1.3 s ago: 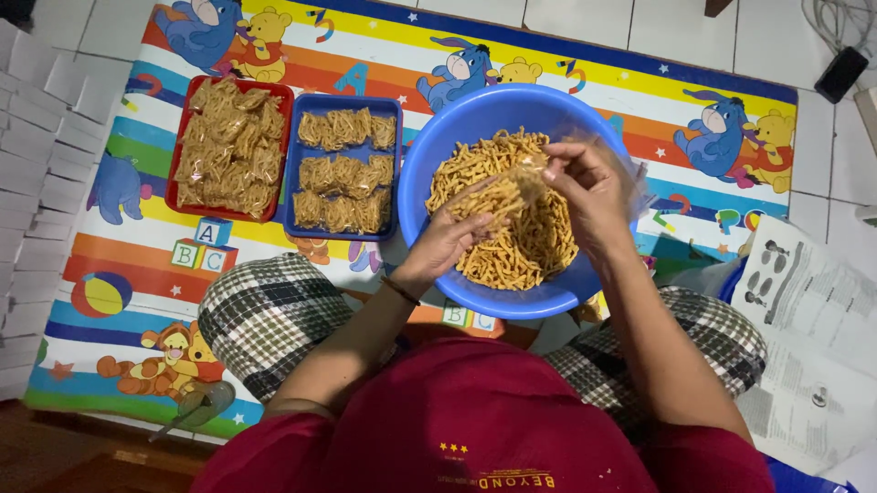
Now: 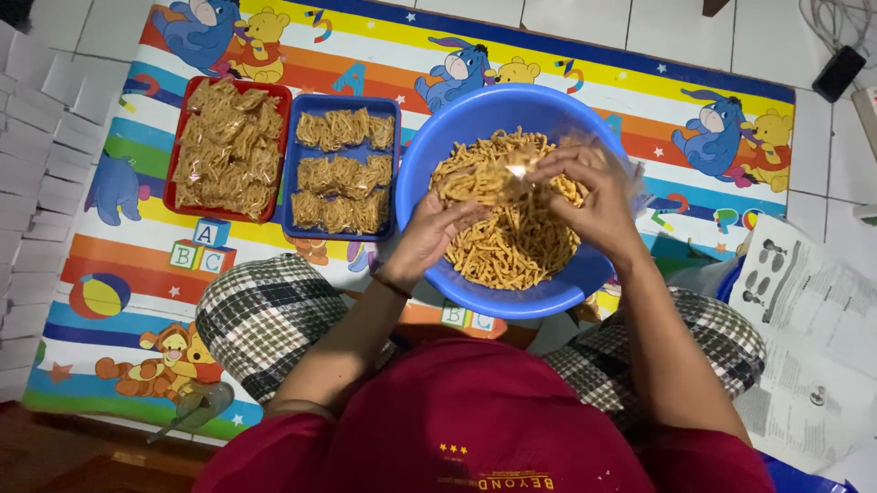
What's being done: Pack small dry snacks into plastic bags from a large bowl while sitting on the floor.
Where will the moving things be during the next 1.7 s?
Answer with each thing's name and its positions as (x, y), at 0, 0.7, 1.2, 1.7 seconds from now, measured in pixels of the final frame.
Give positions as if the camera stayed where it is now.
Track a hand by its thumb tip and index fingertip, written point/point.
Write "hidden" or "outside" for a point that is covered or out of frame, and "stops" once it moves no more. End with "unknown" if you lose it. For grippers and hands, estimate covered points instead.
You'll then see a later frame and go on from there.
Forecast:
clear plastic bag of snack sticks: (482, 182) (473, 170) (455, 167) (471, 169)
left hand: (473, 197)/(474, 172) (438, 173)/(451, 157) (422, 166)/(431, 147) (459, 191)/(453, 155)
right hand: (541, 195)/(535, 179) (557, 181)/(561, 174) (530, 171)/(525, 156) (522, 175)/(514, 159)

